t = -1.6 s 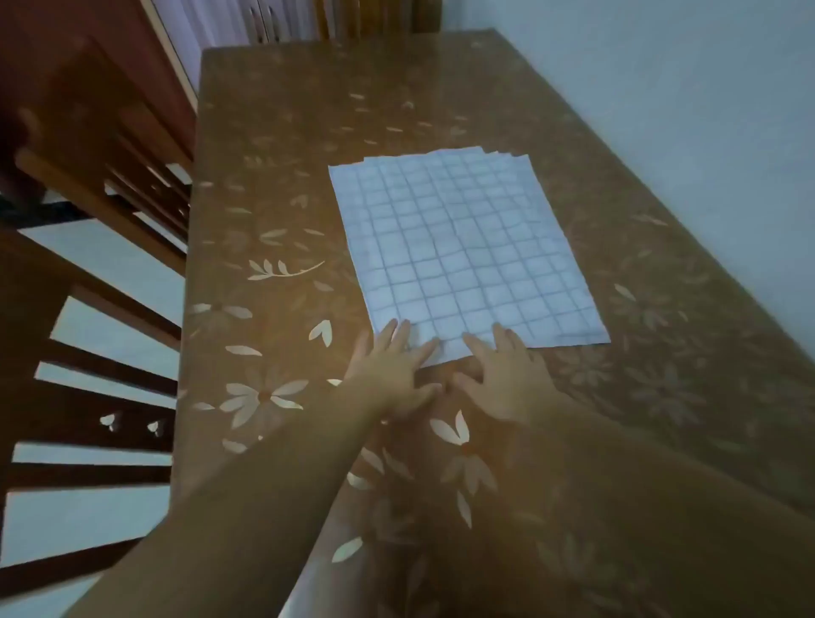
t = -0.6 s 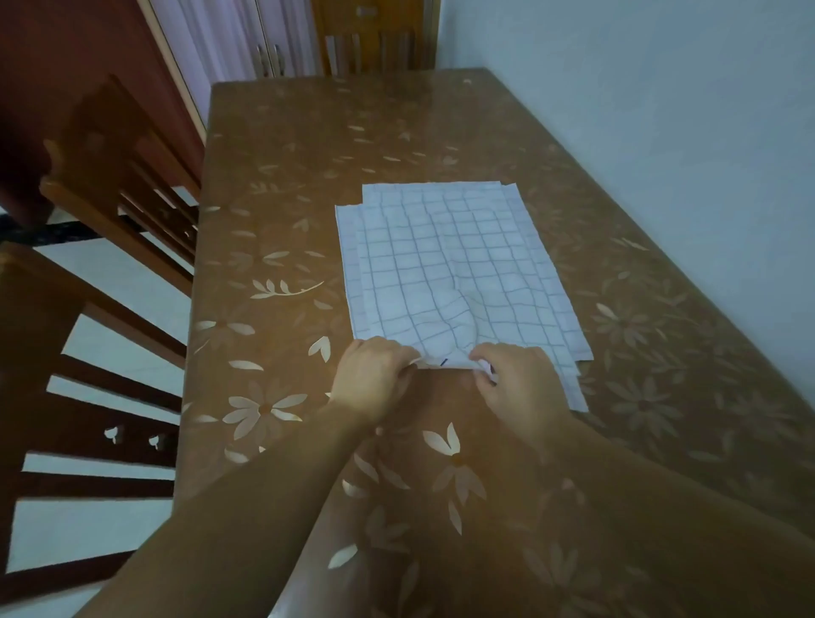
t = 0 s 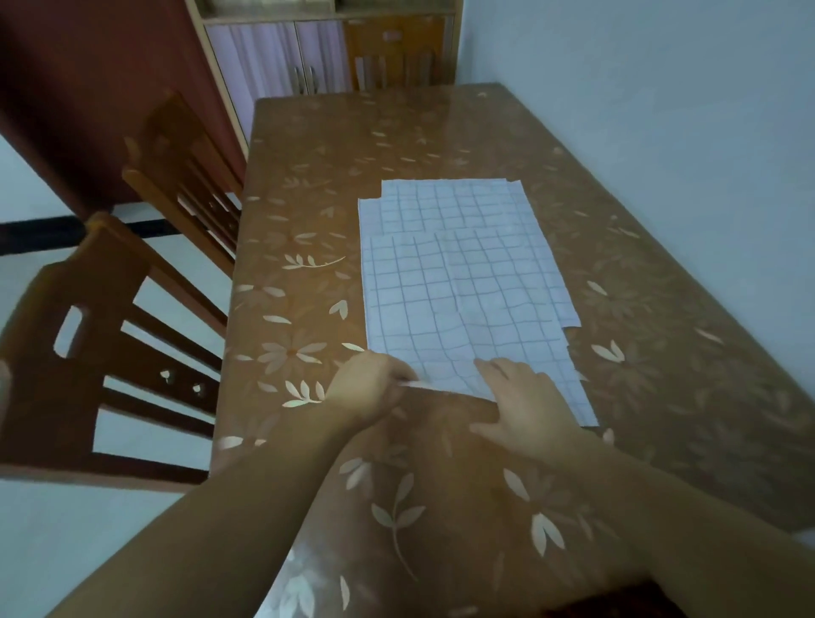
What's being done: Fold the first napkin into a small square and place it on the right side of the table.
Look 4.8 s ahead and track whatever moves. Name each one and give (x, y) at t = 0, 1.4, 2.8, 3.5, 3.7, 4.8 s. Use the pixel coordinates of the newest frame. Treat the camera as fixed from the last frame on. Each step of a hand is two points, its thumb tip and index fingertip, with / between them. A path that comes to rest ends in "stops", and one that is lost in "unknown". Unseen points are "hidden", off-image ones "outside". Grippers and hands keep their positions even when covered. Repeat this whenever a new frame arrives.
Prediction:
white checked napkin: (465, 316) (460, 413) (452, 412) (470, 393) (480, 388) (561, 388)
left hand: (404, 383)/(413, 385) (431, 401)/(433, 380) (425, 388)/(419, 391) (444, 352)/(405, 342) (466, 337)/(410, 330) (488, 330)/(477, 326)
right hand: (468, 420)/(474, 359) (486, 409)/(484, 375) (492, 406)/(490, 408) (541, 338)/(546, 346) (531, 376)/(525, 342) (637, 292)/(629, 288)

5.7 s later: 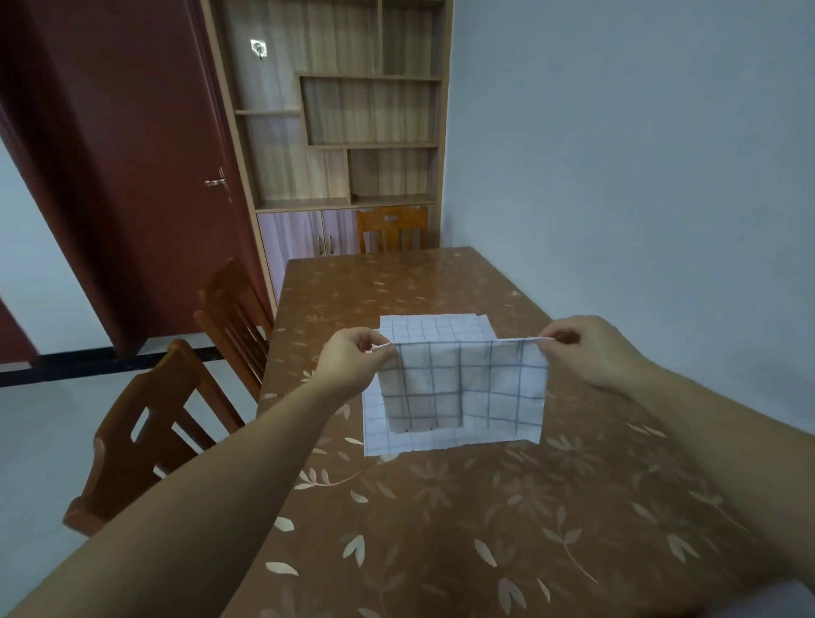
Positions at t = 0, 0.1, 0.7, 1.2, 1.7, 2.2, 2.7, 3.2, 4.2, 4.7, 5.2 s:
white checked napkin: (463, 385) (464, 381) (474, 398) (481, 363) (470, 383) (472, 367) (457, 410) (462, 406) (459, 395) (470, 349) (484, 362)
left hand: (395, 344)/(389, 351) (401, 356)/(392, 357) (454, 348)/(442, 369) (440, 339)/(445, 354) (429, 336)/(426, 349) (418, 323)/(417, 329) (459, 331)/(454, 339) (452, 338)/(445, 346) (431, 293)/(408, 329) (459, 328)/(456, 348) (454, 320)/(455, 333)
right hand: (541, 342)/(534, 349) (532, 328)/(526, 339) (505, 366)/(505, 368) (551, 299)/(506, 327) (513, 348)/(517, 339) (515, 353)/(517, 343) (463, 369)/(477, 379) (453, 344)/(460, 360) (475, 362)/(473, 372) (497, 338)/(493, 328) (527, 321)/(517, 323)

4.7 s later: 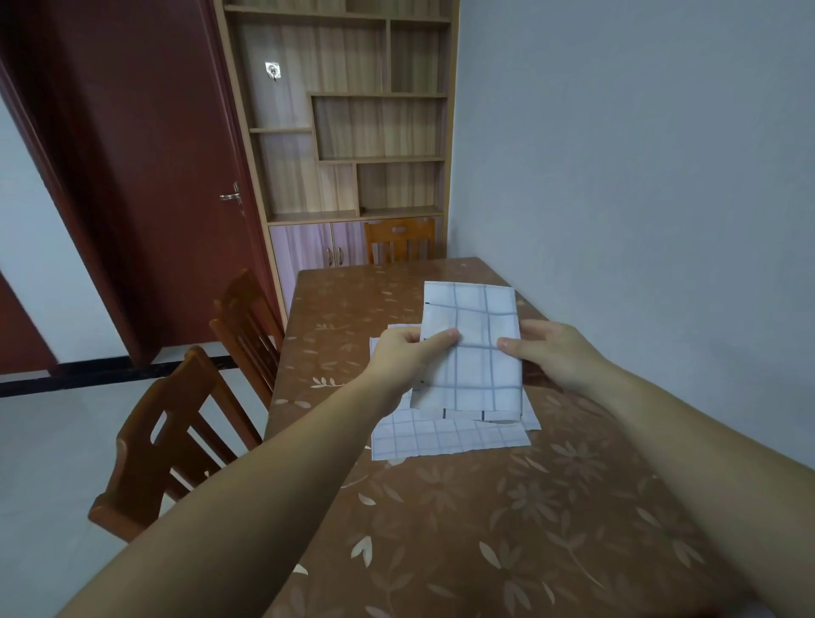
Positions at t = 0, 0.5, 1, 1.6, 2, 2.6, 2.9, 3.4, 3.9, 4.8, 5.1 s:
white checked napkin: (471, 352) (484, 364) (478, 362) (478, 343) (485, 342) (492, 348) (499, 369) (497, 399) (467, 390) (508, 394) (525, 407)
left hand: (460, 332)/(457, 350) (455, 325)/(457, 337) (457, 325)/(456, 330) (452, 332)/(441, 318) (457, 335)/(449, 319) (465, 345)/(455, 337) (474, 345)/(469, 340) (488, 358)/(492, 367) (478, 327)/(475, 342) (498, 357)/(480, 399) (519, 422)/(521, 425)
right hand: (496, 341)/(492, 332) (525, 325)/(515, 327) (521, 358)/(518, 367) (509, 336)/(518, 338) (522, 315)/(514, 324) (529, 330)/(529, 337) (525, 339)/(534, 331) (508, 362)/(508, 368) (491, 356)/(491, 378) (524, 354)/(520, 377) (563, 381)/(553, 403)

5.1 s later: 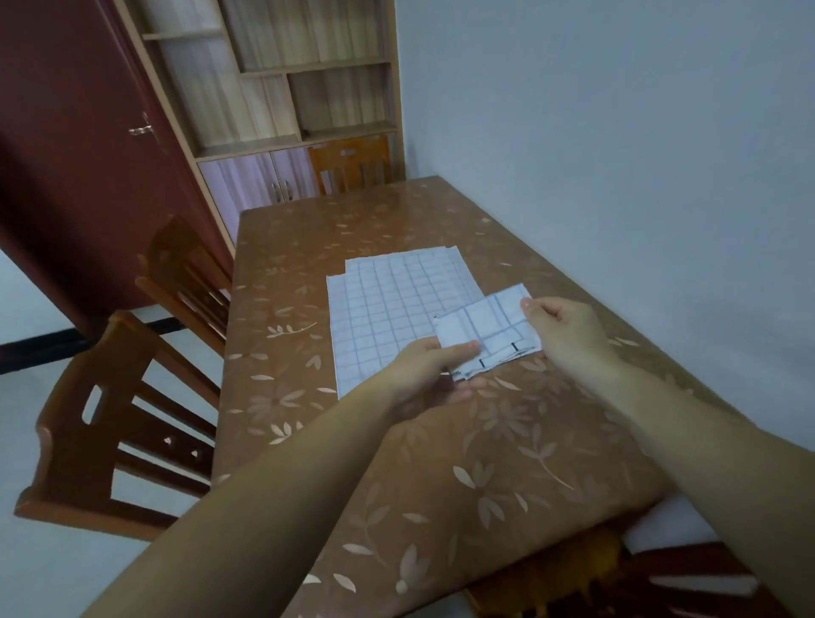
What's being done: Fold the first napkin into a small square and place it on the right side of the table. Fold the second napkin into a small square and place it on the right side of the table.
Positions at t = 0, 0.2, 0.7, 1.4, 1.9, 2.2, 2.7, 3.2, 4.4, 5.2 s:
white checked napkin: (486, 331) (507, 362) (540, 445) (550, 478) stops
white checked napkin: (397, 321) (397, 321) (397, 321) (397, 321) (397, 321) (397, 321) (397, 321) (397, 321) (388, 331) (353, 385)
left hand: (480, 349)/(483, 352) (492, 383)/(483, 396) (528, 475)/(531, 473) (533, 503)/(529, 519) (484, 398)/(469, 393) (400, 387)/(395, 355) (260, 413)/(278, 365) (227, 423)/(254, 377) (353, 376)/(358, 385) (297, 406)/(311, 411)
right hand: (527, 297)/(517, 323) (544, 338)/(535, 358) (574, 462)/(568, 456) (601, 487)/(594, 484) (563, 390)/(567, 383) (467, 393)/(477, 375) (305, 457)/(357, 420) (260, 469)/(315, 443) (380, 387)/(392, 364) (321, 455)/(330, 461)

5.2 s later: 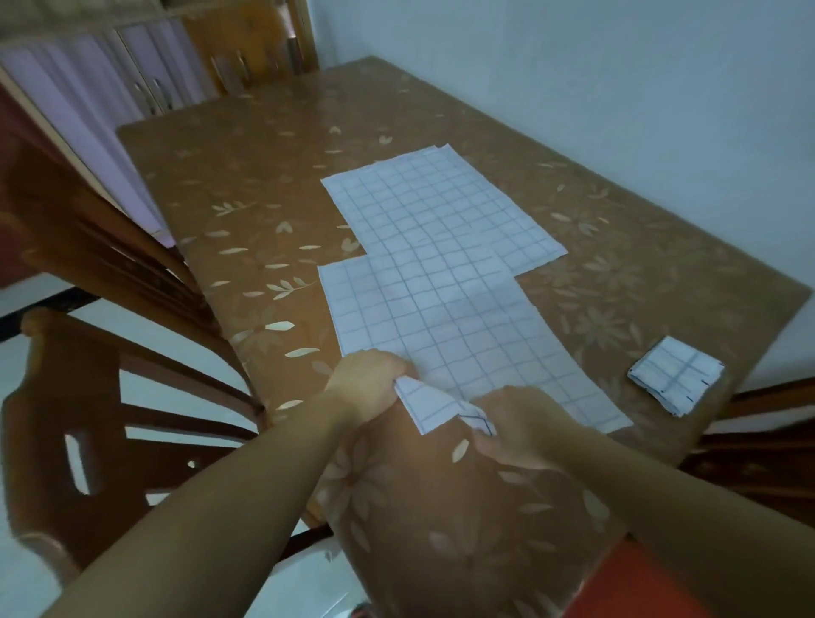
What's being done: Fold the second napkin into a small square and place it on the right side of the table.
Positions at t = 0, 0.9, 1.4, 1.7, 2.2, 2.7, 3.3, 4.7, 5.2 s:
white checked napkin: (452, 334) (482, 435) (480, 419) (479, 420) (474, 409) (468, 319) (466, 410) (428, 393) (471, 392)
left hand: (404, 377)/(417, 378) (440, 423)/(441, 420) (447, 405)/(449, 384) (441, 395)/(441, 399) (435, 368)/(431, 371) (425, 254)/(408, 264) (369, 431)/(381, 430) (364, 432)/(369, 411) (400, 393)/(405, 393)
right hand: (474, 426)/(493, 431) (497, 432)/(500, 431) (493, 416)/(501, 395) (496, 408)/(494, 404) (508, 401)/(507, 396) (574, 264)/(568, 270) (498, 489)/(505, 492) unknown

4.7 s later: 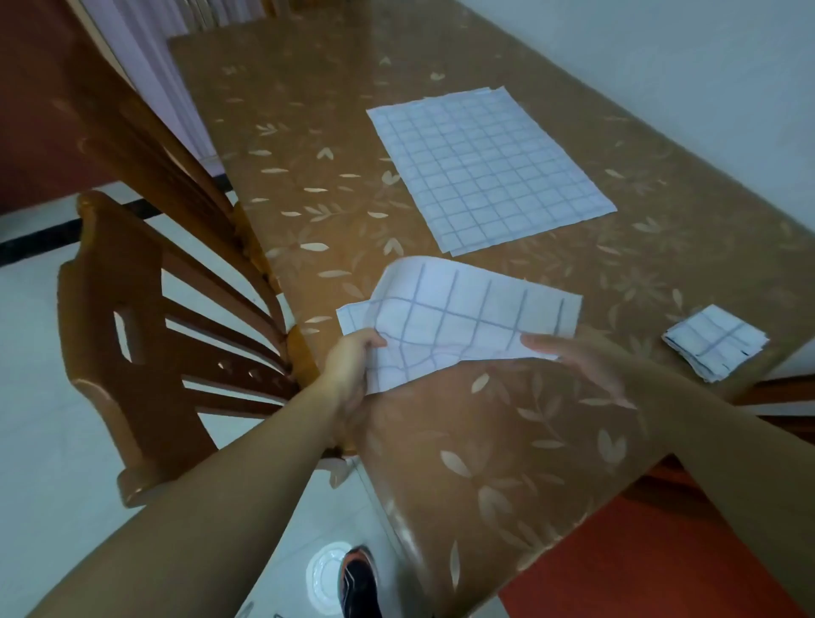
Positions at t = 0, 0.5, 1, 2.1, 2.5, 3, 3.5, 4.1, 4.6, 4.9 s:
white checked napkin: (458, 319) (501, 324) (494, 377) (485, 422) (483, 417) (483, 417) (481, 415) (521, 384) (502, 394) (508, 415)
left hand: (391, 346)/(397, 329) (429, 316)/(434, 319) (437, 396)/(414, 365) (407, 442)/(396, 414) (473, 428)/(471, 384) (487, 507)/(481, 469) (482, 486)/(478, 463) (497, 397)/(460, 414) (460, 363)/(458, 370) (462, 382)/(448, 359)

